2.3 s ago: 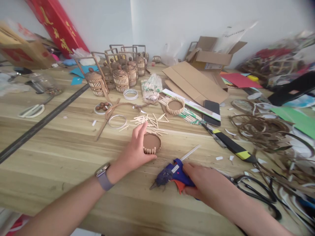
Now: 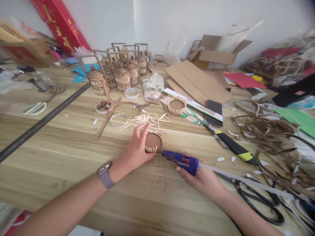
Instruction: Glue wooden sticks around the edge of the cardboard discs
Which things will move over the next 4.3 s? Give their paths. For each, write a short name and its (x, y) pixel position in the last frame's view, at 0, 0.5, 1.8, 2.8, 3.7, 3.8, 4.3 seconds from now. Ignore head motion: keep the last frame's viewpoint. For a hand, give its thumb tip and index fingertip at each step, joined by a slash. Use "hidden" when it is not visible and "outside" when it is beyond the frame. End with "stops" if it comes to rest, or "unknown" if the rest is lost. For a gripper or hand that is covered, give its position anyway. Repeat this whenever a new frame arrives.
blue hot glue gun: (185, 161) (193, 156) (180, 171) stops
right hand: (176, 166)/(174, 161) (181, 160)/(182, 162) (170, 135)/(165, 134) (161, 149)/(158, 153) (160, 147)/(156, 144) (166, 145)/(164, 143) (197, 188)/(197, 187)

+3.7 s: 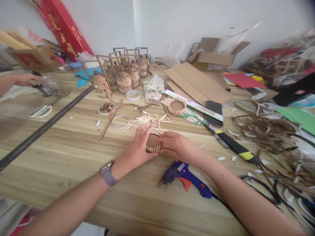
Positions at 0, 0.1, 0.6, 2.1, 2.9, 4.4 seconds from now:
blue hot glue gun: (181, 170) (181, 170) (181, 171) (186, 158) (186, 158) (180, 164)
left hand: (156, 153)/(155, 123) (155, 153)/(154, 123) (156, 153)/(149, 121) stops
right hand: (161, 147)/(157, 144) (167, 145)/(164, 143) (198, 187)/(198, 185) (176, 161)/(174, 158) (175, 161)/(174, 159) (181, 169)/(193, 177)

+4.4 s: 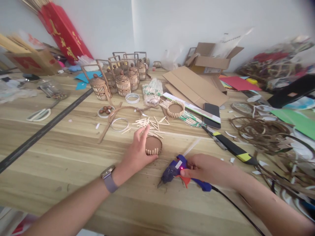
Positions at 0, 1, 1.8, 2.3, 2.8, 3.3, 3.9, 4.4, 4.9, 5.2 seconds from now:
blue hot glue gun: (179, 167) (179, 170) (179, 170) (179, 170) (179, 170) (180, 168) (204, 142) (189, 151) (186, 157) (185, 159)
short wooden stick: hidden (168, 136) (160, 151) (159, 151) (159, 153) (157, 151) stops
right hand: (180, 172)/(193, 179) (170, 140)/(168, 141) (163, 153)/(161, 154) (160, 151)/(160, 154) (161, 153)/(161, 150) (191, 184)/(192, 177) (196, 158)/(198, 154) (182, 155)/(183, 161) (178, 162)/(173, 159) (177, 163)/(173, 160)

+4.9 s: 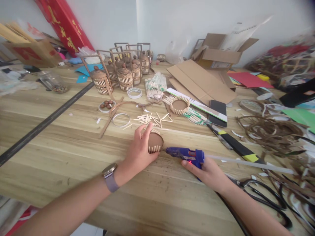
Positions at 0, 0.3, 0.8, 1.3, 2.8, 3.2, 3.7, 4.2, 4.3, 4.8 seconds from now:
blue hot glue gun: (190, 156) (188, 158) (188, 158) (188, 158) (181, 166) (177, 167) stops
short wooden stick: hidden hidden hidden hidden hidden hidden hidden (168, 132) (166, 142) (160, 147)
right hand: (181, 160)/(176, 157) (180, 161)/(175, 158) (180, 161)/(174, 156) (180, 161)/(175, 159) (203, 193)/(182, 185) (191, 188)/(204, 194) (168, 130)/(164, 129) (169, 135)/(165, 136) (167, 141)/(164, 143) (164, 147)/(160, 150)

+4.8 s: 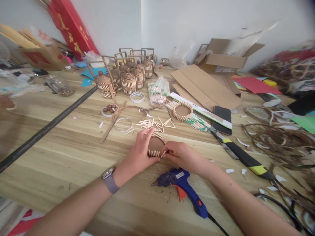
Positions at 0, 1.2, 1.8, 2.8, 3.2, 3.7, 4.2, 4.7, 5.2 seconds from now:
blue hot glue gun: (179, 178) (179, 178) (182, 180) (195, 171) (192, 171) stops
right hand: (166, 155)/(162, 158) (164, 155)/(158, 150) (197, 200)/(189, 193) (186, 175)/(184, 169) (184, 174)/(182, 168) stops

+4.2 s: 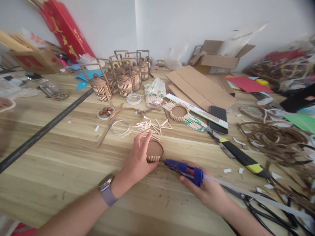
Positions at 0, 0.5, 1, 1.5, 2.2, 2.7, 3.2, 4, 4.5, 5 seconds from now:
blue hot glue gun: (188, 172) (188, 172) (188, 172) (183, 187) (181, 183) stops
right hand: (181, 176)/(180, 168) (180, 176)/(179, 170) (180, 174)/(179, 170) (181, 185)/(189, 207) (163, 133)/(161, 134) (170, 147)/(165, 145) (165, 160)/(162, 160) (162, 158)/(161, 161) stops

